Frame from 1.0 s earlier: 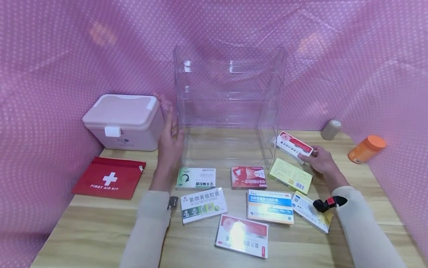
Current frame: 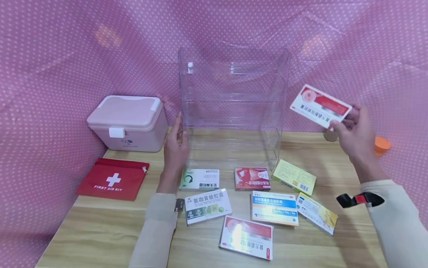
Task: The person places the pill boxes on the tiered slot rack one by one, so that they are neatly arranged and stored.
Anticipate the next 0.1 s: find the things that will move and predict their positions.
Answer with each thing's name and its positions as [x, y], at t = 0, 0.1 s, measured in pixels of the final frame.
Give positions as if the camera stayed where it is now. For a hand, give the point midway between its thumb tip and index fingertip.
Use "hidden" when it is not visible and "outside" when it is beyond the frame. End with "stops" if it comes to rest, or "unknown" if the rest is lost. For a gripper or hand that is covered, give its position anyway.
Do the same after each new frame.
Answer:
red and white pill box: [320, 107] [320, 90]
right hand: [336, 113] [336, 103]

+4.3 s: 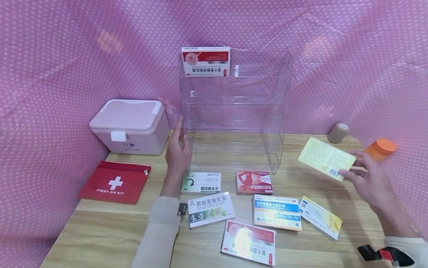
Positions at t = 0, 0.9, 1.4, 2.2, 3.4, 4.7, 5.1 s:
pale yellow-green pill box: [326, 159] [272, 42] [263, 54] [255, 61] stops
white and yellow pill box: [321, 217] [321, 217] [321, 217] [321, 217] [319, 215] [278, 101] [250, 76]
right hand: [338, 162] [288, 35] [276, 45] [279, 59] [324, 221] [295, 99] [264, 72]

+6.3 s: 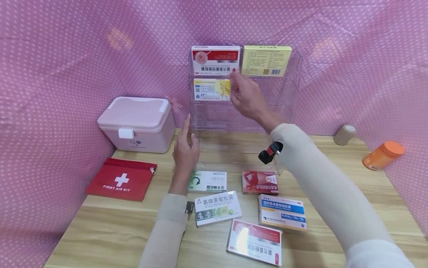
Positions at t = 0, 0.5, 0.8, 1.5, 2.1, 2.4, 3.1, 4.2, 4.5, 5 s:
blue, white and orange pill box: [283, 213] [283, 213] [283, 213] [294, 213] [300, 191] [299, 145] [269, 67] [254, 87] stops
right hand: [229, 85] [274, 137] [292, 190] [306, 213] [316, 187] [318, 142] [288, 58] [268, 81] [273, 84] [275, 167]

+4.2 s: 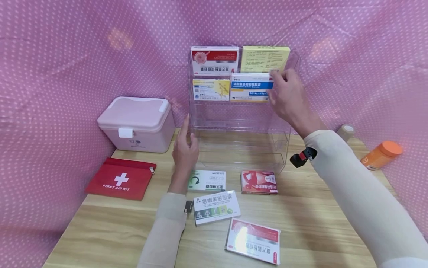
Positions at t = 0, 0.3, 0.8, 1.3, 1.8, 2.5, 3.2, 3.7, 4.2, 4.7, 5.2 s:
red and white pill box: [253, 241] [253, 241] [253, 241] [253, 241] [252, 240] [268, 180] [253, 106] [228, 110] [215, 113] stops
right hand: [267, 81] [271, 84] [274, 166] [270, 220] [263, 236] [282, 174] [267, 100] [242, 105] [226, 109] [241, 135] [272, 188]

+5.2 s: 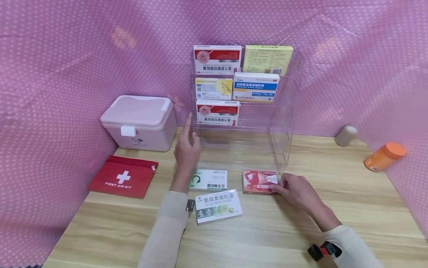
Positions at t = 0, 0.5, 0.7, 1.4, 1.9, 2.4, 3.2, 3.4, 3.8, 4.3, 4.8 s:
small red pill box: [260, 182] [281, 187] [289, 191] [303, 154] [281, 105] [264, 110] [257, 114] stops
white pill box with green picture strip: [219, 206] [219, 206] [219, 206] [219, 206] [219, 206] [219, 206] [219, 206] [219, 206] [218, 206] [244, 206] [289, 202]
right hand: [273, 189] [290, 186] [297, 190] [315, 153] [295, 101] [276, 102] [267, 115] [252, 141] [227, 193] [251, 199] [294, 196]

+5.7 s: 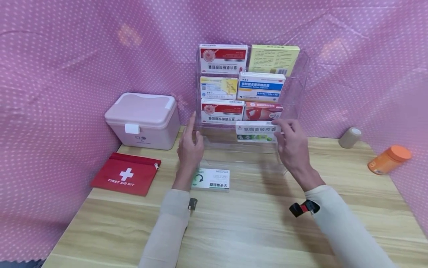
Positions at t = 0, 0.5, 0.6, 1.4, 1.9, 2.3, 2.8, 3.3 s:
white pill box with green picture strip: [257, 132] [229, 133] [227, 133] [220, 136] stops
white and green pill box with circular arrow: [211, 179] [211, 179] [211, 179] [210, 179] [245, 188] [273, 194] [277, 137] [265, 137]
right hand: [272, 128] [243, 126] [240, 126] [223, 177] [254, 183] [282, 190] [291, 136] [281, 129]

